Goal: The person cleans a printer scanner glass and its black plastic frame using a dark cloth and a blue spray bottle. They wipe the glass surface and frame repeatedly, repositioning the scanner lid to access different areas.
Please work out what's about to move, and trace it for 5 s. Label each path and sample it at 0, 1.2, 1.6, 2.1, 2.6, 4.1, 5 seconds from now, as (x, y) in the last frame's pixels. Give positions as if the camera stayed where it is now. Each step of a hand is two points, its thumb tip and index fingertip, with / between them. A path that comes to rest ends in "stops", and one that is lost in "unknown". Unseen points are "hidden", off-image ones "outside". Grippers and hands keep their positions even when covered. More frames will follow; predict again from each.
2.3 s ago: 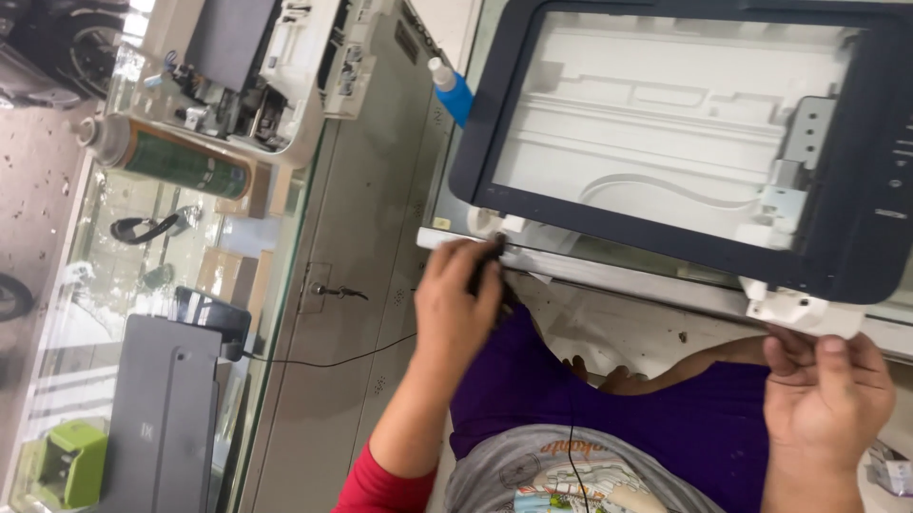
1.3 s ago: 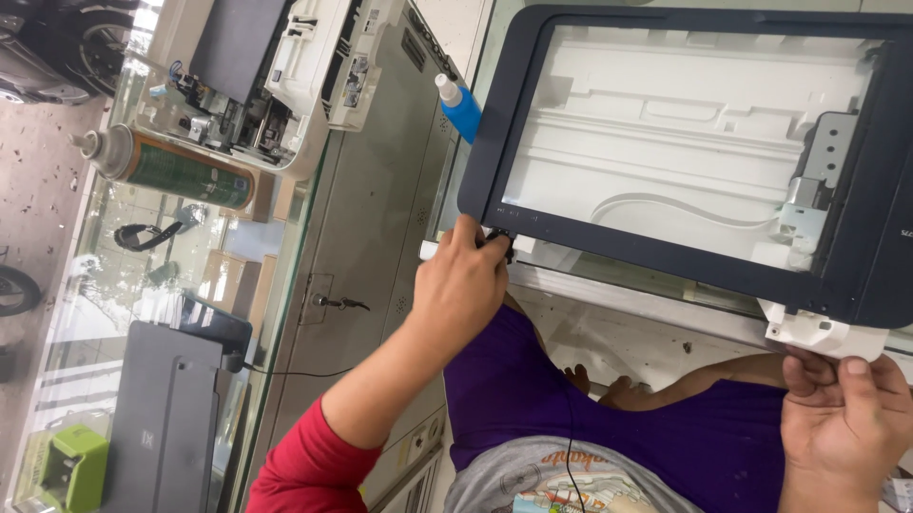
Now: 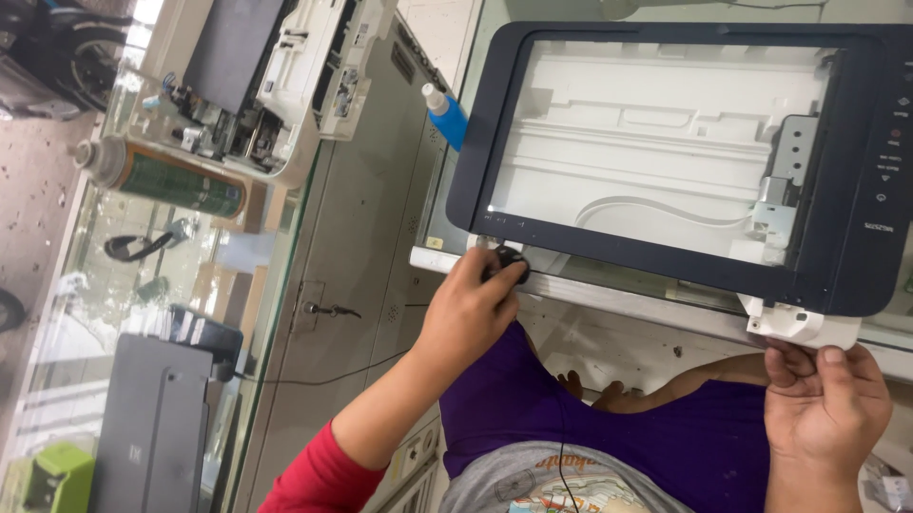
dark patterned cloth: (509, 265) (478, 304) (456, 247) (460, 266) (469, 268) (467, 369) (797, 76)
scanner unit with glass and dark frame: (682, 164) (683, 160) (674, 151) (676, 151) (674, 146) (646, 161) (656, 151)
left hand: (506, 282)/(516, 260) (476, 289)/(483, 265) (460, 260)/(469, 238) (458, 273)/(457, 250) (434, 239)/(434, 212) (501, 322)/(502, 321) (796, 77)/(813, 70)
right hand: (827, 346)/(824, 337) (832, 348)/(826, 338) (850, 346)/(832, 323) (853, 345)/(836, 326) (839, 343)/(851, 319) (865, 330)/(839, 333) (903, 306)/(879, 322)

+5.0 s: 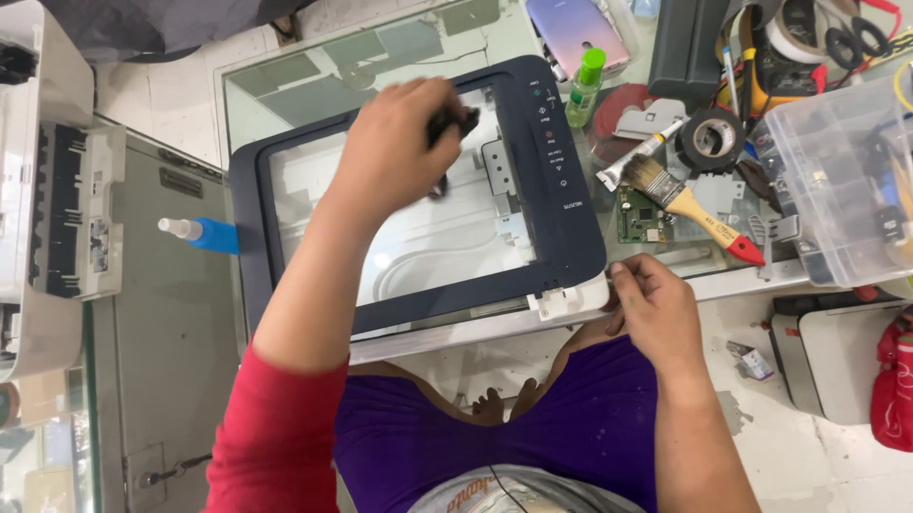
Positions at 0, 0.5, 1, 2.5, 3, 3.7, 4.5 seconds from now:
dark patterned cloth: (447, 135) (468, 424) (473, 377) (392, 169) (389, 155) (404, 149) (409, 451)
scanner unit with glass and dark frame: (417, 202) (395, 213) (395, 213) (414, 204) stops
left hand: (445, 137)/(456, 127) (453, 384)/(459, 385) (434, 369)/(451, 369) (478, 89)/(482, 100) (472, 85)/(483, 95) (519, 175)/(538, 177) (461, 410)/(480, 412)
right hand: (616, 270)/(608, 287) (505, 389)/(504, 367) (517, 375)/(522, 338) (587, 250)/(595, 217) (580, 257)/(587, 220) (580, 256)/(588, 224) (590, 252)/(598, 224)

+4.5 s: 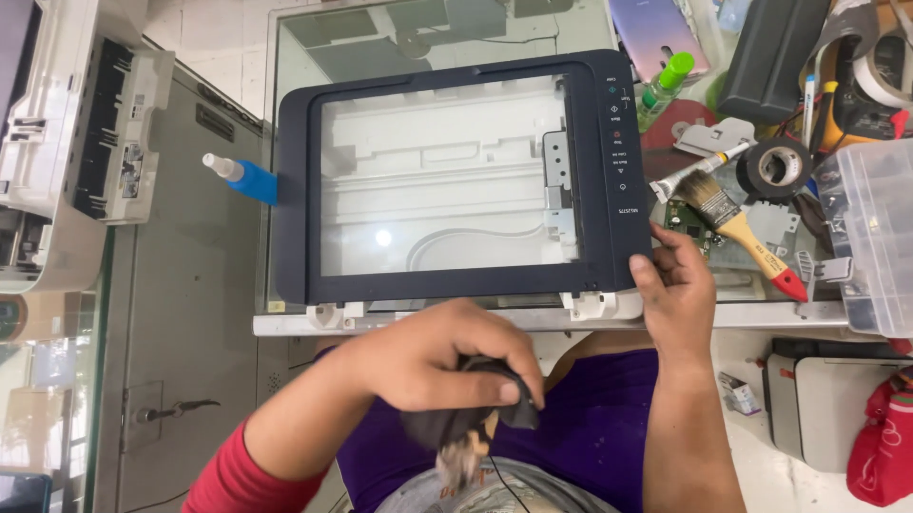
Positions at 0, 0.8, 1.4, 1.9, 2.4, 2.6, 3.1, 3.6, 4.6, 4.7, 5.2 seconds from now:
dark patterned cloth: (468, 423) (401, 486) (404, 447) (425, 456) (431, 457) (429, 457) (431, 386) (434, 400) (404, 429) (421, 443) (431, 417)
small green flip-cap bottle: (660, 91) (660, 91) (660, 91) (713, 108) (658, 150) (663, 163) (548, 340) (519, 351) (467, 330) (431, 345) (500, 314)
left hand: (525, 391)/(545, 396) (427, 429)/(436, 428) (409, 429)/(418, 435) (434, 433)/(441, 438) (439, 438)/(449, 441) (436, 437)/(446, 440) (441, 366)/(444, 354) (467, 377)/(463, 374) (399, 384)/(394, 377) (389, 392)/(389, 379) (420, 346)/(424, 338)
right hand: (642, 258)/(651, 231) (281, 203)/(268, 157) (663, 82)/(707, 39) (700, 93)/(707, 84) (650, 147)/(641, 152) (653, 150)/(639, 173) (523, 361)/(521, 331) (521, 382)/(517, 367) (464, 370)/(445, 323) (437, 366)/(409, 322) (472, 359)/(479, 300)

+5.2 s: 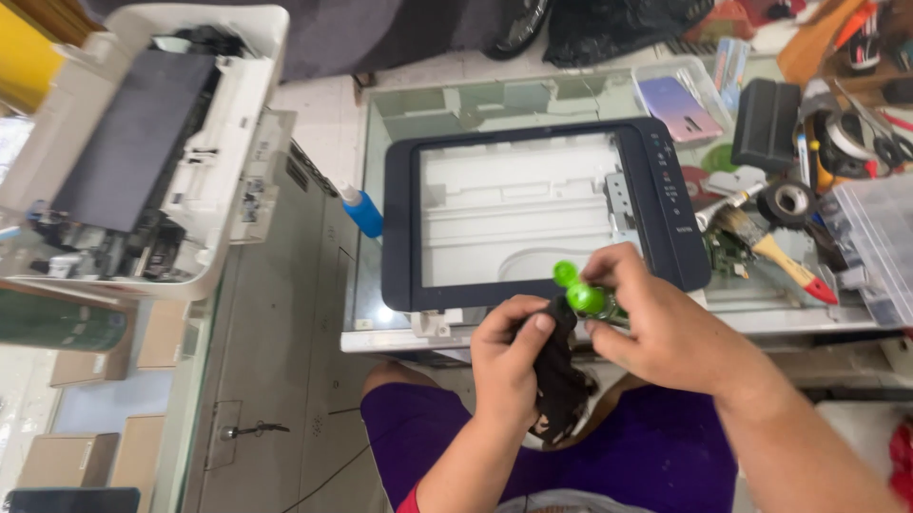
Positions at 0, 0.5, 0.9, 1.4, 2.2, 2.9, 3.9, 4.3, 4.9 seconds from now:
dark patterned cloth: (559, 378) (586, 418) (578, 430) (573, 376) (583, 244) (583, 191) (551, 181) (515, 133) (523, 145)
scanner unit with glass and dark frame: (539, 214) (539, 214) (539, 214) (539, 214) (539, 214) (544, 198) (525, 197) (524, 200) (534, 196)
small green flip-cap bottle: (595, 301) (842, 262) (748, 163) (721, 169) (708, 173) stops
left hand: (546, 315)/(547, 310) (573, 347)/(575, 346) (566, 365)/(566, 364) (565, 310)/(570, 308) (683, 267)/(687, 265) (662, 232)/(674, 240) (632, 238)/(658, 238) (593, 131)/(627, 125) (602, 134)/(609, 143)
right hand: (592, 325)/(591, 278) (834, 266)/(886, 244) (743, 167)/(798, 121) (702, 176)/(791, 107) (735, 279)/(740, 257) (693, 278)/(708, 253) (676, 291)/(689, 267) (676, 293)/(690, 269) (680, 286)/(704, 249)

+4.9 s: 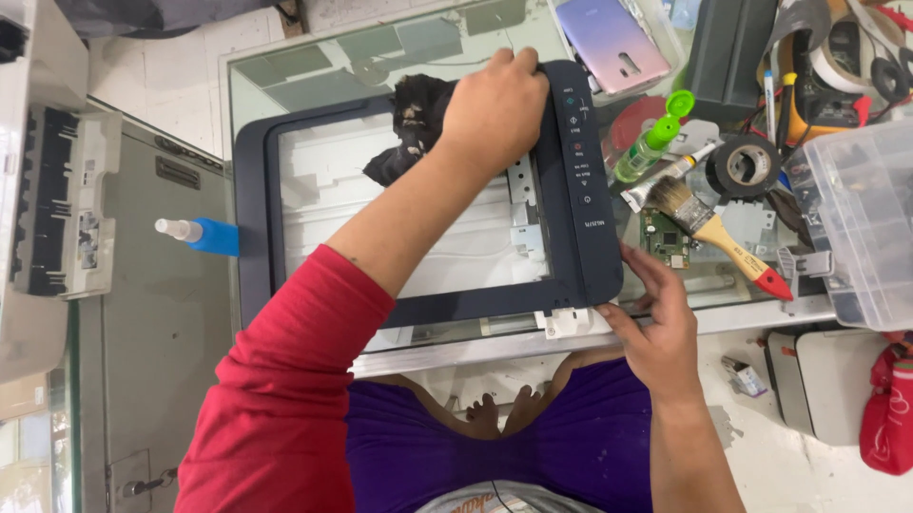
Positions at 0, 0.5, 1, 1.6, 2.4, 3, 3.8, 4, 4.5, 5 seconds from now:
dark patterned cloth: (414, 128) (430, 150) (464, 232) (486, 227) (480, 213) (495, 220) (554, 407) (612, 371) (710, 334) (689, 283)
scanner unit with glass and dark frame: (428, 200) (429, 191) (426, 190) (423, 190) (423, 189) (423, 181) (417, 194) stops
left hand: (512, 102)/(522, 112) (532, 183)/(558, 177) (557, 300)/(595, 304) (588, 269)/(609, 261) (581, 279)/(609, 271) (592, 309)/(617, 308) (561, 347)/(561, 280) (477, 342)/(474, 301) (481, 237)/(483, 201) (526, 64)/(516, 47)
right hand: (602, 305)/(633, 256) (598, 305)/(649, 241) (599, 302)/(655, 238) (611, 311)/(664, 238) (612, 313)/(662, 239) (615, 308)/(664, 235) (585, 374)/(584, 327) (640, 348)/(666, 339) (595, 272)/(599, 240) (545, 269)/(582, 223)

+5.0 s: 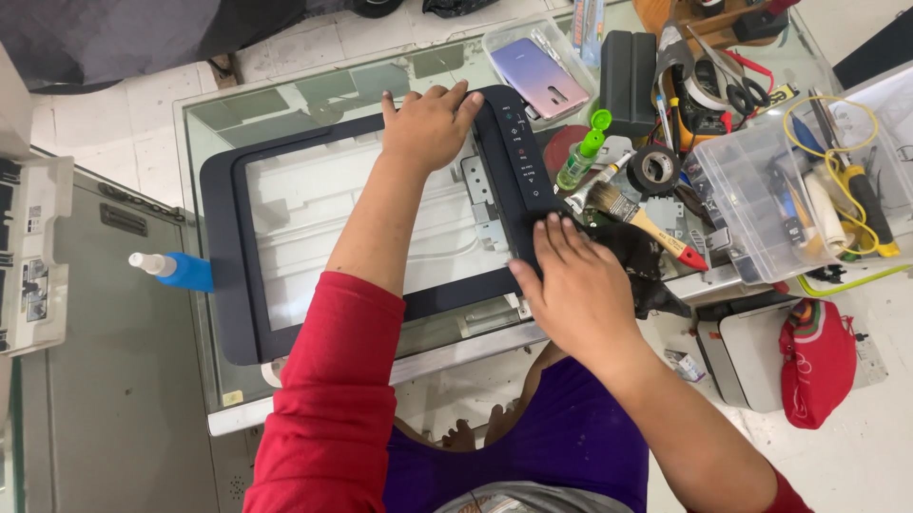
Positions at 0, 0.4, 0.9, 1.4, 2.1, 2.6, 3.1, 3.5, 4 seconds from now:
dark patterned cloth: (631, 259) (606, 205) (599, 193) (595, 251) (627, 380) (567, 398) (500, 309) (435, 319) (453, 289)
scanner unit with glass and dark frame: (382, 225) (384, 221) (384, 222) (386, 224) (386, 220) (386, 220) (386, 220) (393, 210) (395, 217)
left hand: (477, 98)/(464, 86) (466, 86)/(467, 86) (475, 98)/(474, 95) (480, 105)/(477, 84) (648, 357)/(646, 322) (598, 434)/(577, 379) (515, 295)/(506, 261) (541, 295)/(548, 266) (564, 298)/(574, 270)
right hand: (515, 263)/(539, 224) (500, 161)/(513, 130) (505, 166)/(515, 133) (567, 323)/(543, 291) (657, 352)/(668, 320) (573, 376)/(578, 359) (566, 321)/(566, 313) (547, 324)/(542, 325) (548, 323)/(548, 327)

